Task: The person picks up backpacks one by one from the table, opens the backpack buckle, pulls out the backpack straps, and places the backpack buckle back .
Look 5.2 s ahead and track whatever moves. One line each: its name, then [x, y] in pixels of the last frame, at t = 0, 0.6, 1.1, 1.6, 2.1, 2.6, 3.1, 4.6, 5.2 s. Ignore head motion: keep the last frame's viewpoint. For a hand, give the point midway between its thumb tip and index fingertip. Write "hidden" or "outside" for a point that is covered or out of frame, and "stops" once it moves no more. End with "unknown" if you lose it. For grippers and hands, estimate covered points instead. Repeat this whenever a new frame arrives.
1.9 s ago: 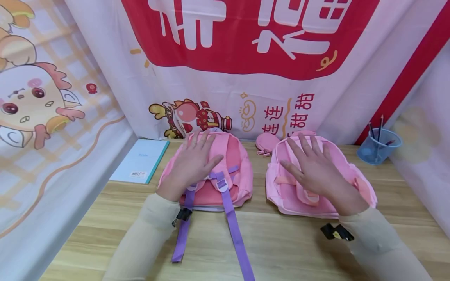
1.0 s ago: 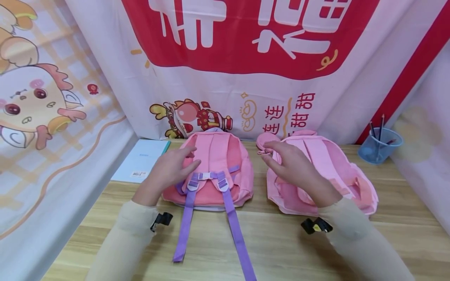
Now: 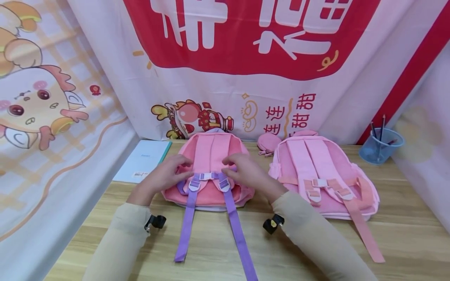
left hand: [191, 169] [196, 173] [200, 178] [201, 178] [201, 177] [200, 175] [200, 174] [197, 173] [196, 169]
right hand: [219, 167] [208, 175] [206, 177] [206, 178] [206, 177] [205, 174] [206, 173] [210, 171] [210, 173]

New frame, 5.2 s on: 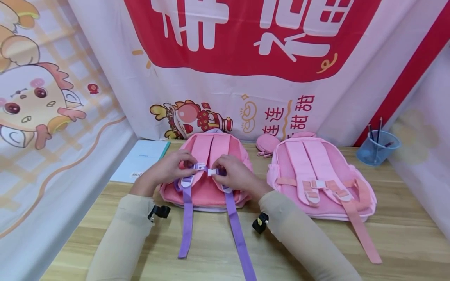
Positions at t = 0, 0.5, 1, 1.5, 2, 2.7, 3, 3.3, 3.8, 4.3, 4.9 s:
right hand: [209, 173] [211, 171] [219, 172] [219, 175] [214, 174] [203, 169] [203, 167] [204, 163] [205, 159] [203, 160] [200, 158]

